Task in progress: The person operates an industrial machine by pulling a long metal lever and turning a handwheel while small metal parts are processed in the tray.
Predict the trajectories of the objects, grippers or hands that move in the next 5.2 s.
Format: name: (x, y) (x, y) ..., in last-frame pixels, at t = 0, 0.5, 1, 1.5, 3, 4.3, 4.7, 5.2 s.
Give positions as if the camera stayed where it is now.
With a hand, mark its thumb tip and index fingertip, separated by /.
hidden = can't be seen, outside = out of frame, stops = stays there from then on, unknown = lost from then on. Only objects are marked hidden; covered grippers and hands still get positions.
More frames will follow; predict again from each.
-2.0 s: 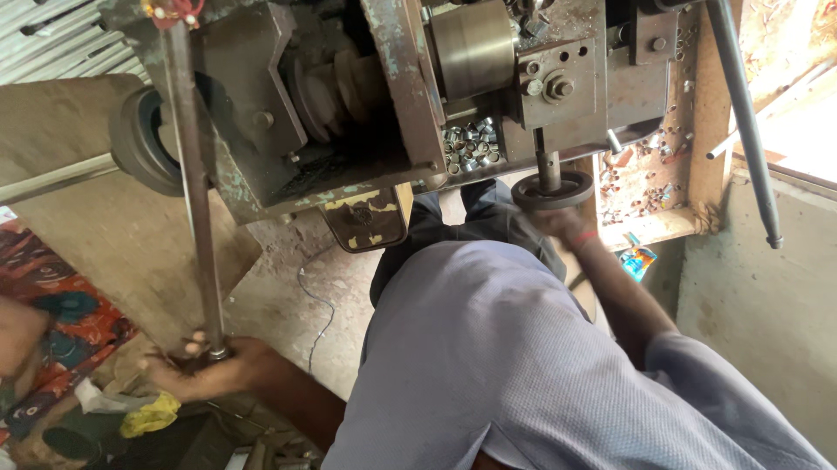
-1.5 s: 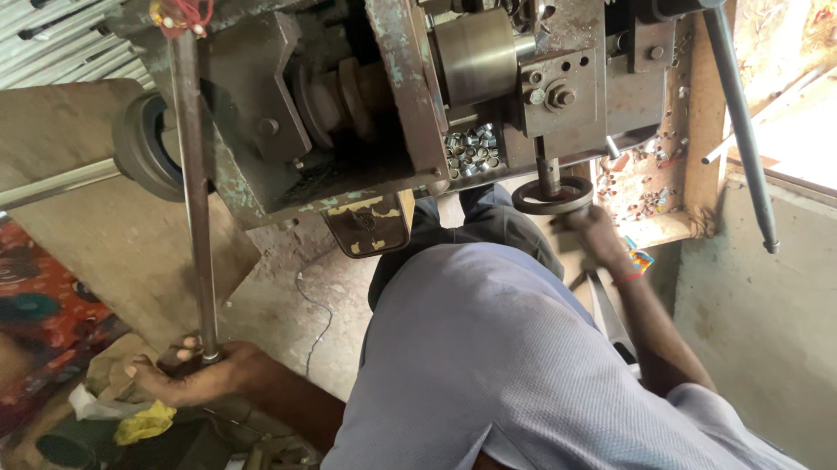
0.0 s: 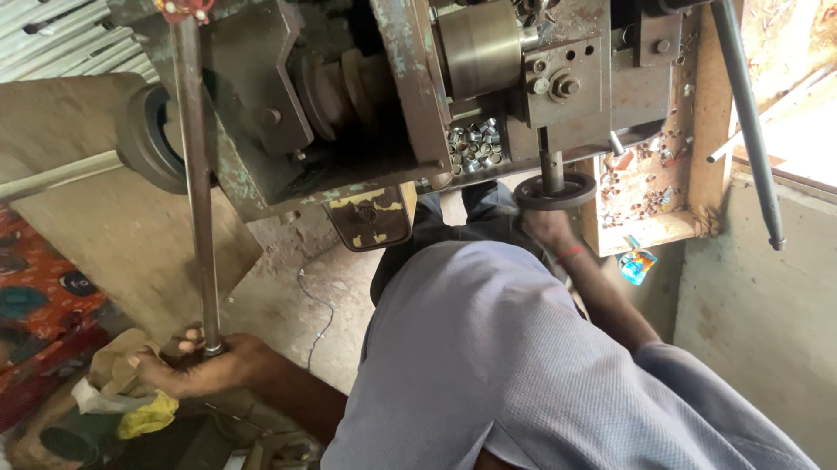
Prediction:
left hand: (182, 341)/(142, 357) (207, 333)/(167, 361) (187, 336)/(142, 362) (181, 339)/(134, 358) (199, 338)/(158, 362) (178, 342)/(135, 356) (179, 347)/(136, 359) (188, 341)/(145, 359)
right hand: (516, 190)/(520, 189) (542, 199)/(534, 185) (565, 200)/(555, 184) (619, 176)/(572, 185) (537, 187)/(533, 180) (525, 206)/(522, 209) (614, 179)/(572, 189) (623, 173)/(583, 207)

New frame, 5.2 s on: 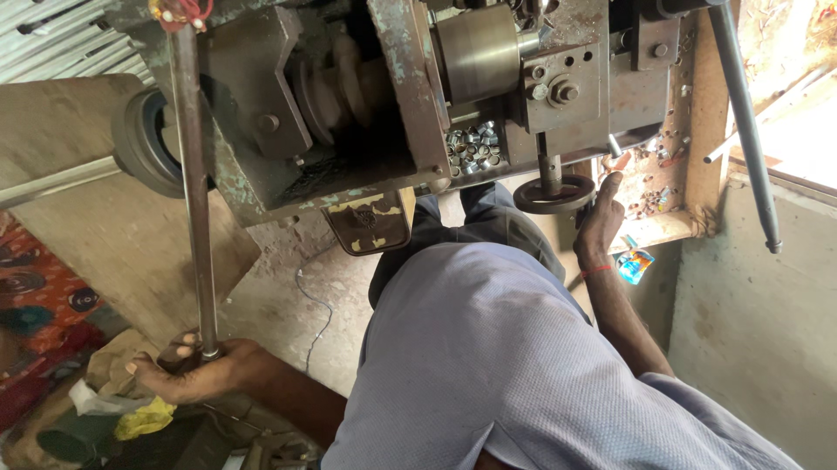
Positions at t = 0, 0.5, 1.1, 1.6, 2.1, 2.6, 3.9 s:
left hand: (186, 345)/(143, 363) (181, 341)/(137, 364) (198, 339)/(153, 370) (184, 343)/(142, 365) (168, 352)/(126, 364) (179, 346)/(140, 366) (191, 344)/(145, 363)
right hand: (621, 174)/(581, 209) (526, 199)/(528, 200) (535, 203)/(532, 193) (511, 217)/(512, 217) (573, 201)/(559, 196) (603, 188)/(566, 191) (512, 203)/(514, 200)

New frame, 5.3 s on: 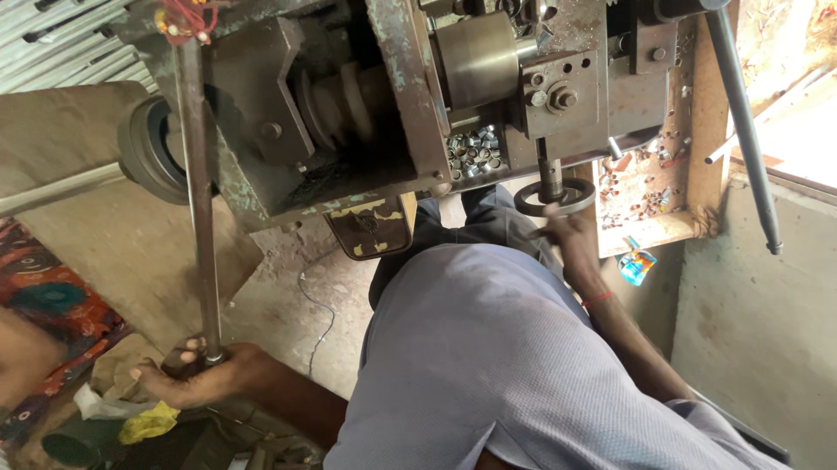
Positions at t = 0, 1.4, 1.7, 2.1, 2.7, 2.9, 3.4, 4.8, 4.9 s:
left hand: (192, 335)/(141, 368) (184, 343)/(143, 365) (210, 344)/(168, 377) (202, 344)/(160, 374) (183, 348)/(147, 371) (183, 347)/(141, 373) (179, 346)/(141, 371) (196, 353)/(163, 374) (207, 346)/(166, 376)
right hand: (541, 203)/(540, 223) (573, 206)/(558, 212) (530, 197)/(531, 183) (497, 207)/(502, 211) (545, 199)/(546, 192) (546, 208)/(534, 222) (618, 177)/(575, 208) (520, 202)/(521, 190) (502, 214)/(501, 211)

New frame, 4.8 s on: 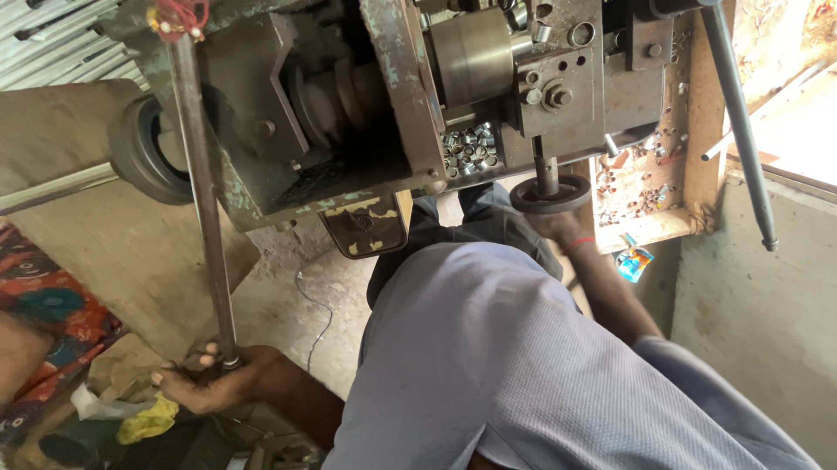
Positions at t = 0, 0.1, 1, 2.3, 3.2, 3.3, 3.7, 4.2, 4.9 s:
long metal lever: (205, 198) (203, 199) (191, 200) stops
left hand: (192, 353)/(158, 375) (202, 346)/(161, 377) (178, 347)/(138, 371) (139, 388)/(138, 363) (175, 349)/(132, 369) (171, 352)/(128, 370) (173, 349)/(131, 371) (181, 346)/(136, 368) (155, 378)/(128, 365)
right hand: (516, 199)/(518, 188) (499, 212)/(497, 209) (609, 178)/(567, 183) (534, 215)/(528, 224) (523, 207)/(518, 215) (537, 201)/(532, 222) (611, 175)/(565, 190) (619, 170)/(579, 208) (530, 226)/(518, 224)

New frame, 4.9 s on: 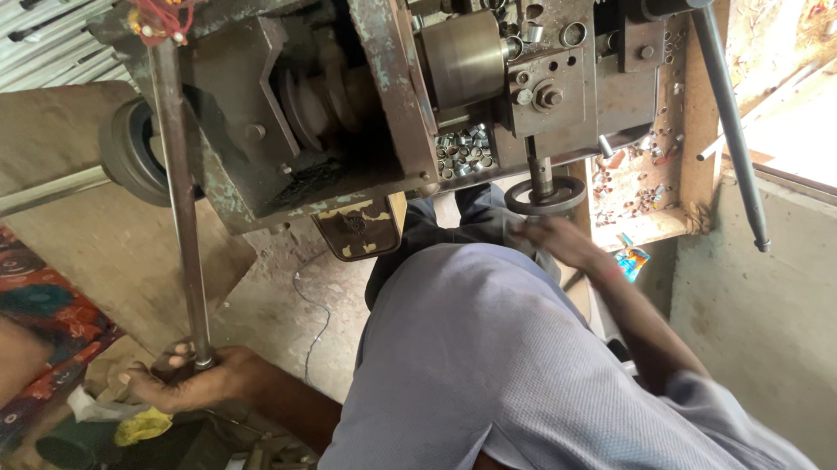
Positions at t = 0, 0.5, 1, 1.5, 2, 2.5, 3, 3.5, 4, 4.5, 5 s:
left hand: (149, 381)/(122, 368) (148, 392)/(124, 369) (174, 348)/(132, 373) (127, 387)/(138, 364) (160, 378)/(126, 368) (172, 355)/(136, 369) (166, 360)/(120, 373) (133, 393)/(138, 368) (158, 377)/(123, 371) (185, 363)/(137, 375) (195, 351)/(151, 381)
right hand: (526, 227)/(514, 225) (516, 218)/(511, 198) (542, 197)/(539, 221) (611, 176)/(565, 200) (554, 190)/(540, 215) (536, 224)/(528, 229) (510, 217)/(506, 202) (540, 202)/(535, 220) (610, 172)/(562, 189) (502, 198)/(508, 203) (524, 199)/(527, 194)

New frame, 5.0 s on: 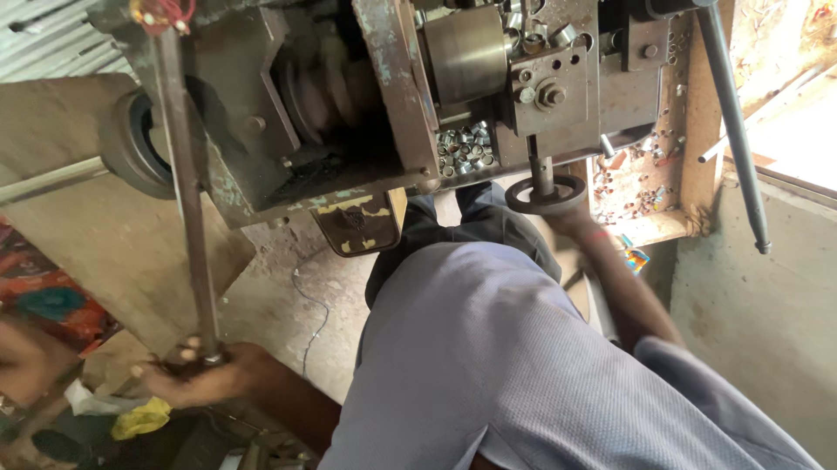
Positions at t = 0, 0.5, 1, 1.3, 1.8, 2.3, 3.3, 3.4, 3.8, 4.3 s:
left hand: (193, 345)/(147, 374) (132, 384)/(146, 363) (121, 376)/(139, 361) (125, 380)/(129, 357) (164, 354)/(123, 364) (168, 346)/(131, 369) (172, 345)/(126, 368) (183, 343)/(136, 373) (140, 380)/(109, 369) (166, 344)/(123, 366)
right hand: (524, 198)/(527, 193) (554, 203)/(540, 195) (600, 189)/(564, 188) (607, 177)/(563, 188) (612, 171)/(567, 198) (613, 167)/(561, 180) (512, 227)/(519, 230) (519, 202)/(521, 189) (512, 211)/(511, 198) (547, 204)/(536, 219)

